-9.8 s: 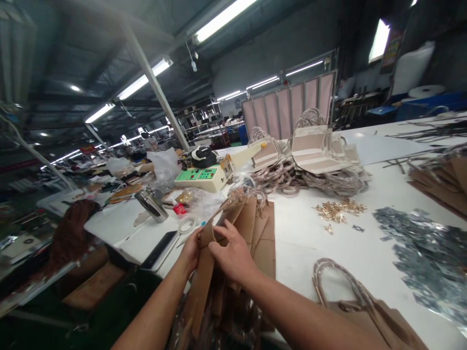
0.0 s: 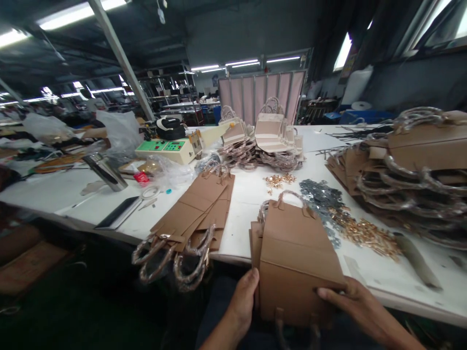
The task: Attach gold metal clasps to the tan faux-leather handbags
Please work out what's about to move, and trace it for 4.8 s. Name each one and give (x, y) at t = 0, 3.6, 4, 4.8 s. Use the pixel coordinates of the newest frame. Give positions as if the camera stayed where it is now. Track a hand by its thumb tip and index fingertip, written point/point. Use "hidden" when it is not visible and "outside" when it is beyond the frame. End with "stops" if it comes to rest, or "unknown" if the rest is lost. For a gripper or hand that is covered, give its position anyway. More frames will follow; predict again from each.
tan handbag panel with wrapped handles: hidden (359, 256) (292, 276) (289, 259)
stack of tan handbag panels: (296, 261) (268, 259) (255, 267) (256, 233)
left hand: (258, 269)/(270, 268) (270, 248)/(269, 244) (263, 240)/(269, 246) (276, 245)/(273, 242)
right hand: (322, 289)/(307, 281) (453, 197)/(454, 189) (312, 220)/(309, 213) (288, 343)/outside

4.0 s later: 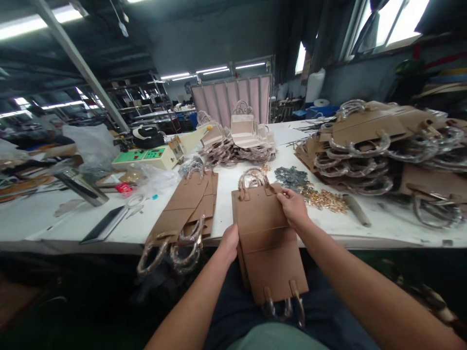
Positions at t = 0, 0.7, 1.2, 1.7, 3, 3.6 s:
tan handbag panel with wrapped handles: (269, 238) (267, 228) (267, 227) (262, 231) (266, 224) (263, 224)
stack of tan handbag panels: (240, 238) (237, 211) (239, 214) (240, 195) stops
left hand: (244, 216)/(251, 222) (255, 217)/(253, 218) (253, 220)/(253, 219) (250, 225)/(239, 221) (248, 205)/(244, 205) (240, 200)/(236, 195)
right hand: (277, 192)/(277, 189) (273, 289)/(273, 296) (277, 297)/(268, 287) (282, 242)/(286, 222) (338, 211)/(341, 213) (341, 210)/(338, 210)

